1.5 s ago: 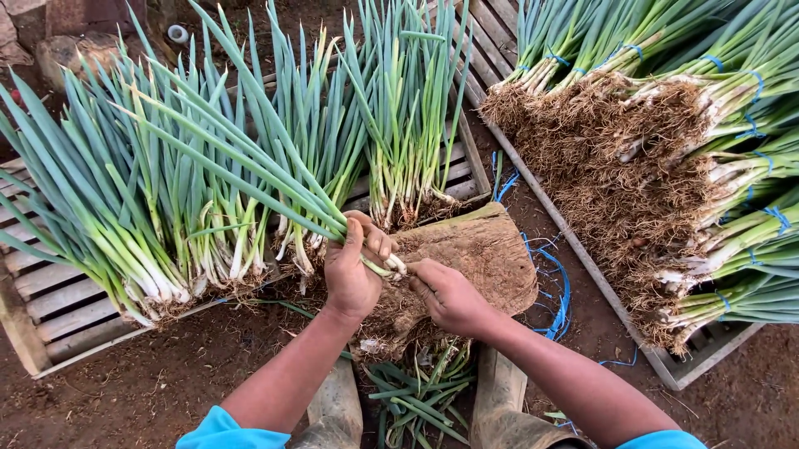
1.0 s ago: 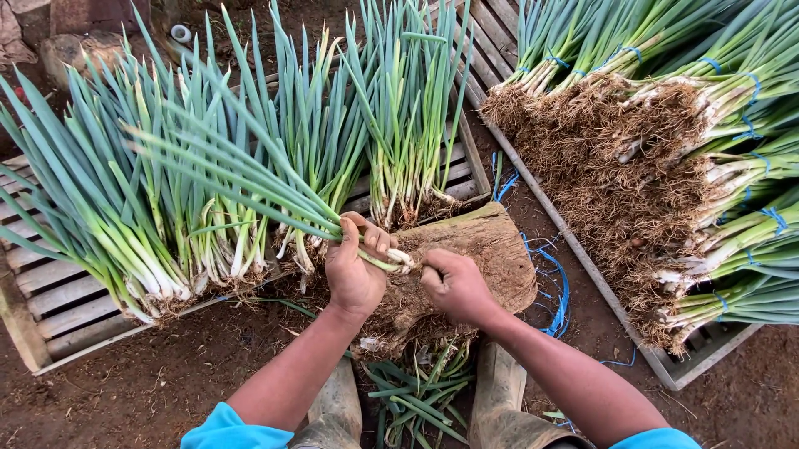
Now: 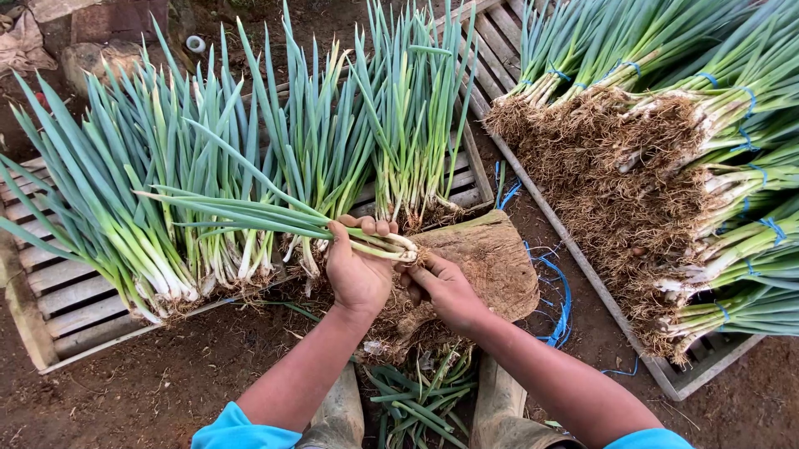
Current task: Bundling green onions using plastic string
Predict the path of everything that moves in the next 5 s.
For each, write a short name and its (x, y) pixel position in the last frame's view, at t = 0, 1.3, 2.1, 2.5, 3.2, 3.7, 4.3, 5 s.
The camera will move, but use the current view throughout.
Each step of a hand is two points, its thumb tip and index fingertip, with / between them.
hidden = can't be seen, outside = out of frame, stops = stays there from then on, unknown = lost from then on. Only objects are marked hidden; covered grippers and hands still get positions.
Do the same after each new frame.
small bunch of green onions: (285, 220) (282, 219) (313, 200) (361, 211) (411, 235) (419, 227) (419, 233) (421, 244)
left hand: (327, 222)/(350, 223) (318, 225)/(337, 222) (330, 225)/(353, 226) (376, 241)/(383, 242) (422, 271)/(424, 269) (431, 269)/(430, 273) (426, 281)/(420, 281) (475, 250)/(464, 220)
right hand: (410, 266)/(401, 272) (413, 281)/(417, 279) (402, 310)/(404, 307) (507, 237)/(515, 210) (525, 277)/(534, 276) (525, 216)/(529, 215) (511, 196)/(507, 191) (511, 192)/(518, 183)

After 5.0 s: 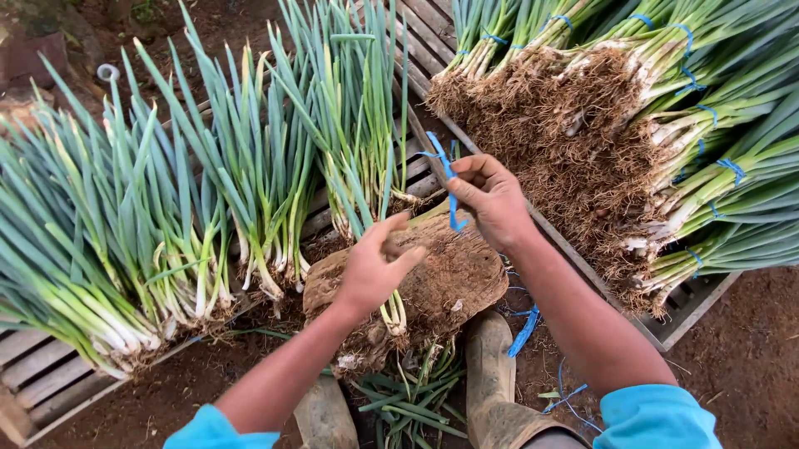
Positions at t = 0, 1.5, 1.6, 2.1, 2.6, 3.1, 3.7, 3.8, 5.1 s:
blue plastic string: (449, 181) (336, 231) (342, 237) (328, 251) (337, 253) (349, 272) (371, 264) (390, 266) (385, 296)
left hand: (421, 248)/(409, 216) (326, 228)/(337, 221) (338, 232)/(348, 225) (260, 247)/(277, 239) (245, 255)/(256, 250) (259, 282)/(261, 288) (298, 289)/(300, 296) (329, 302)/(329, 313) (309, 301)/(303, 301)
right hand: (449, 179)/(457, 167) (382, 256)/(381, 197) (366, 273)/(343, 221) (409, 252)/(405, 248) (421, 244)/(419, 245) (426, 259)/(427, 257) (453, 230)/(454, 228) (465, 224)/(465, 219) (441, 264)/(444, 254)

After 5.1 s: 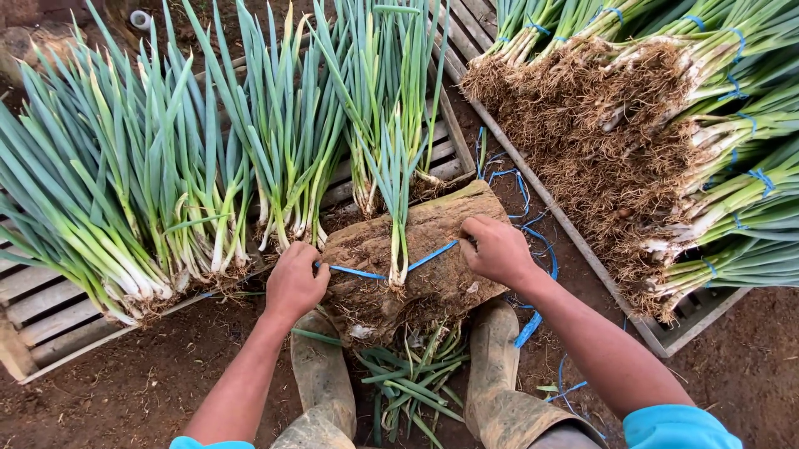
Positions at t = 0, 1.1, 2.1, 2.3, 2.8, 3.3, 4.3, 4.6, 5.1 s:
blue plastic string: (402, 271) (377, 262) (391, 270) (386, 273) (391, 272) (400, 273) (390, 255) stops
left hand: (325, 267)/(319, 267) (340, 276)/(343, 249) (359, 277)/(358, 266) (358, 276)/(355, 271) (358, 275)/(354, 273) (353, 283)/(352, 272) (336, 270)/(333, 268) (300, 254)/(293, 249) (294, 226)/(279, 218)
right hand: (460, 245)/(464, 237) (398, 241)/(391, 222) (411, 288)/(407, 254) (402, 288)/(402, 263) (439, 264)/(439, 255) (443, 243)/(440, 242) (440, 241)/(436, 241) (450, 230)/(441, 216) (409, 229)/(402, 221)

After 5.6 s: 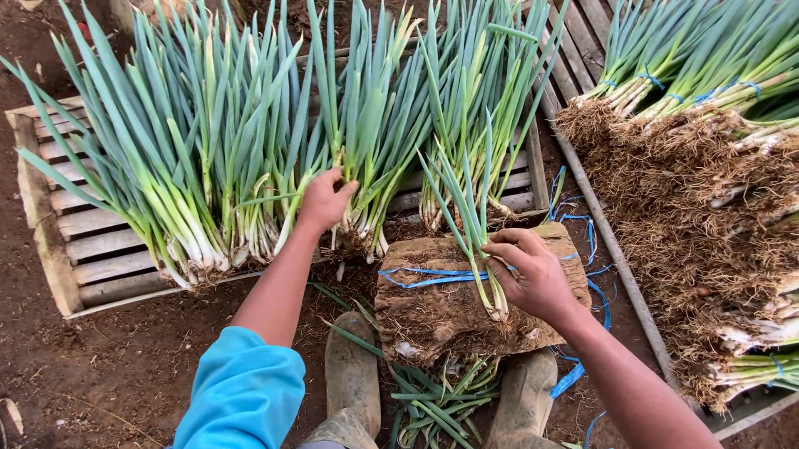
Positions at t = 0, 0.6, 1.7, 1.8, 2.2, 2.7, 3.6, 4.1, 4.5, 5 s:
large bunch of green onions: (362, 156) (365, 152) (392, 205) (390, 204) (389, 211) (357, 210) (253, 187) (274, 200) (259, 194) (333, 192)
left hand: (356, 185)/(352, 178) (375, 205)/(370, 195) (427, 271)/(436, 259) (430, 270)/(440, 259) (427, 272)/(439, 263) (412, 254)/(405, 254) (291, 210)/(293, 210) (310, 225)/(309, 224) (296, 223)/(292, 219) (366, 234)/(359, 227)
right hand: (486, 258)/(483, 249) (490, 259)/(486, 253) (441, 272)/(436, 247) (439, 273)/(436, 248) (421, 313)/(433, 263) (413, 316)/(411, 280) (411, 245)/(412, 226) (360, 235)/(360, 217) (349, 211)/(355, 197) (365, 245)/(368, 227)

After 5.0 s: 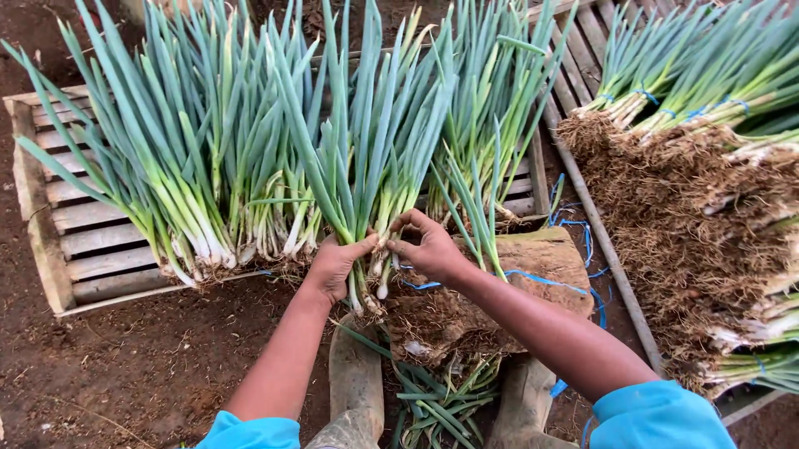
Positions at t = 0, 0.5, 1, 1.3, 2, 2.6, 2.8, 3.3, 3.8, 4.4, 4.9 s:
large bunch of green onions: (346, 193) (378, 200) (375, 202) (381, 202) (377, 194) (327, 182) (308, 200) (310, 194) (311, 193) (248, 199) (277, 188)
left hand: (385, 235)/(376, 229) (414, 261)/(396, 244) (398, 260)/(385, 241) (408, 258)/(396, 248) (402, 256)/(392, 244) (360, 248)/(365, 225) (370, 248)/(368, 232) (356, 244)/(372, 219) (373, 244)/(369, 210) (307, 210)/(308, 204) (355, 235)/(341, 190)
right hand: (386, 246)/(389, 228) (403, 239)/(426, 230) (413, 257)/(409, 241) (402, 255)/(404, 243) (401, 242)/(404, 242) (375, 277)/(377, 245) (374, 280)/(366, 241) (381, 260)/(370, 247) (367, 268)/(366, 228) (458, 221)/(410, 197) (443, 221)/(390, 201)

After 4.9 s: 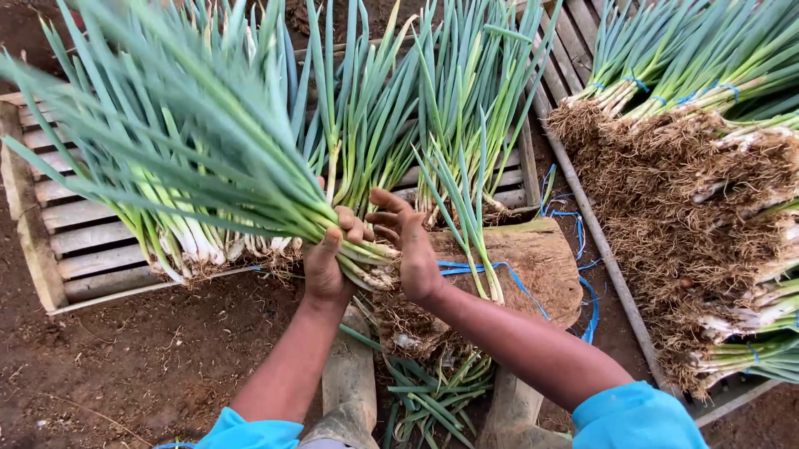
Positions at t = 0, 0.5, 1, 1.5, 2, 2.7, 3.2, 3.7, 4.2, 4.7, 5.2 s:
large bunch of green onions: (256, 181) (262, 176) (282, 182) (391, 198) (408, 178) (308, 182) (199, 178) (192, 174) (197, 180) stops
left hand: (336, 227)/(323, 182) (346, 230)/(337, 209) (354, 228)/(344, 210) (428, 294)/(423, 261) (446, 279)/(420, 245) (359, 235)/(358, 225) (270, 226)/(262, 219) (257, 220)/(253, 215) (256, 224)/(254, 218) stops
right hand: (425, 211)/(373, 193) (389, 238)/(365, 242) (374, 266)/(369, 273) (389, 227)/(382, 186) (393, 203)/(424, 170) (390, 180)/(394, 174) (381, 205)/(379, 198) (332, 202)/(327, 189) (350, 224)/(372, 216) (359, 217)/(373, 200) (351, 206)/(365, 199)

